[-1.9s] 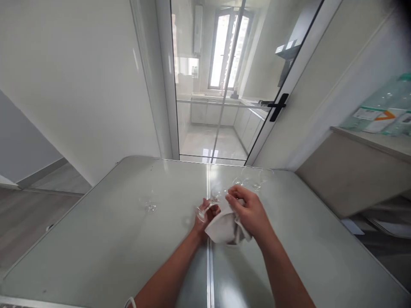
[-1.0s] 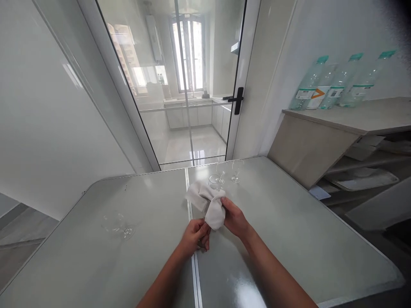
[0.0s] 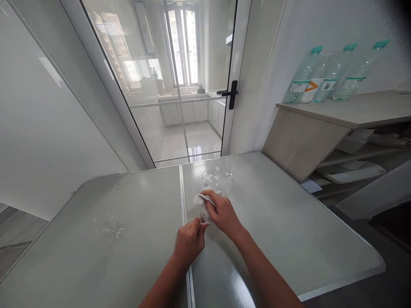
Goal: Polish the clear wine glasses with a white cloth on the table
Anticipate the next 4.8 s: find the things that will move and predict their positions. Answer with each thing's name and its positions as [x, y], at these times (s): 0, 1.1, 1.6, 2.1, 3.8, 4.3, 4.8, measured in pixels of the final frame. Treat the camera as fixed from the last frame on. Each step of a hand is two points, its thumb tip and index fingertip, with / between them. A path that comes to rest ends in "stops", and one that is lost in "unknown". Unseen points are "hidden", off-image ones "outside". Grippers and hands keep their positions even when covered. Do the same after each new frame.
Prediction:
white cloth: [205, 204] [207, 206] [201, 206] [211, 196] [201, 203] [199, 208] [197, 207]
left hand: [207, 226]/[203, 232] [202, 220]/[205, 233] [208, 225]/[202, 236] [199, 220]/[203, 232] [197, 218]/[199, 228] [203, 225]/[198, 233] [204, 222]/[205, 231]
right hand: [210, 202]/[201, 197] [207, 201]/[206, 202] [203, 200]/[201, 202] [218, 195]/[216, 190] [204, 207]/[199, 196] [198, 212]/[203, 200] [206, 202]/[200, 211]

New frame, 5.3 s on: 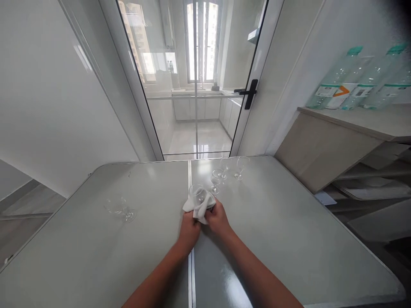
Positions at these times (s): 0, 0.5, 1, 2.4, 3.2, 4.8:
white cloth: [200, 206] [204, 207] [203, 223] [202, 222] [192, 218] [218, 213]
clear wine glass: [201, 201] [206, 199] [202, 207] [191, 205] [181, 196] [183, 200]
left hand: [203, 218]/[203, 222] [197, 211]/[198, 213] [199, 211]/[199, 196] [181, 209]/[191, 196] [170, 197]/[182, 191] [171, 200]/[177, 189]
right hand: [201, 207]/[202, 205] [206, 202]/[205, 207] [196, 210]/[196, 211] [200, 215]/[198, 214] [197, 217]/[191, 213] [221, 193]/[217, 211]

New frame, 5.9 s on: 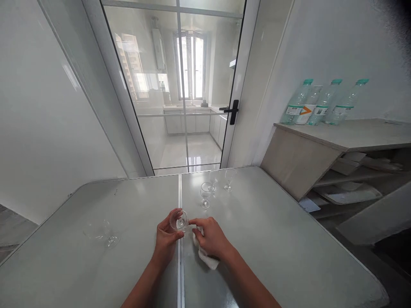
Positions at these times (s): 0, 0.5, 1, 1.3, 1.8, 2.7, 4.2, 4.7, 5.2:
white cloth: [207, 257] [203, 257] [223, 225] [223, 223] [223, 221] [223, 220] hidden hidden [190, 221]
clear wine glass: [180, 221] [188, 226] [228, 195] [226, 198] stops
clear wine glass: [104, 234] [104, 234] [104, 234] [104, 234] [104, 234] [100, 245] [181, 219] [182, 224] [183, 228]
left hand: [183, 232]/[178, 211] [191, 239]/[185, 214] [179, 225]/[179, 241] [191, 242]/[180, 249] [189, 235]/[178, 246] [116, 235]/[86, 242] [182, 234]/[179, 226] unknown
right hand: [195, 231]/[186, 224] [191, 232]/[187, 231] [226, 202]/[223, 203] stops

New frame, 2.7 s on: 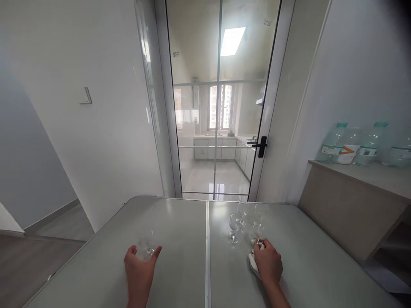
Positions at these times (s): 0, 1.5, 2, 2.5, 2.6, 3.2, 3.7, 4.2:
white cloth: [254, 261] hidden hidden [221, 248] [217, 254] [223, 259] [219, 253] hidden
clear wine glass: [145, 249] [211, 244] [211, 250] [212, 255] [211, 255] [215, 256] stops
left hand: [158, 243]/[137, 243] [213, 259]/[208, 251] unknown

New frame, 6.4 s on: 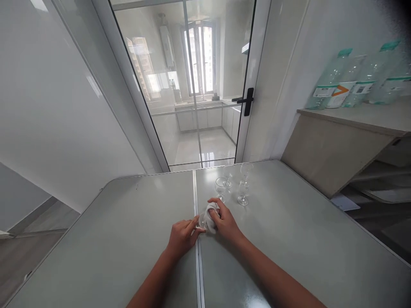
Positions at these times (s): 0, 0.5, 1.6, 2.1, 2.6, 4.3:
white cloth: [211, 216] [209, 218] [213, 207] [202, 216] [204, 232] hidden
clear wine glass: [205, 222] [204, 223] [188, 229] [197, 218] hidden [196, 217]
left hand: [200, 228]/[201, 218] [201, 230]/[200, 221] [186, 230]/[194, 223] [191, 229]/[199, 230] unknown
right hand: [209, 210]/[207, 205] [207, 222]/[204, 209] [223, 202]/[217, 198] [202, 229]/[199, 208] [202, 256]/[195, 223] unknown

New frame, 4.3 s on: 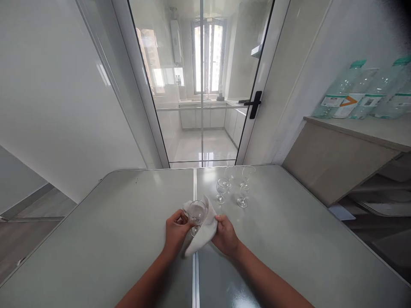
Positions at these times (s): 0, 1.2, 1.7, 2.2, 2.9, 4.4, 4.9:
white cloth: hidden [196, 236] [197, 238] [201, 224] [203, 221] [206, 227] [211, 255]
clear wine glass: [196, 215] [190, 216] [187, 216] [184, 217] [189, 222] [180, 211] [189, 221]
left hand: [195, 222]/[188, 224] [184, 221]/[195, 209] [178, 221]/[192, 207] [182, 227]/[191, 209] [190, 237]/[190, 211] [174, 218]/[181, 202] [187, 234]/[193, 212]

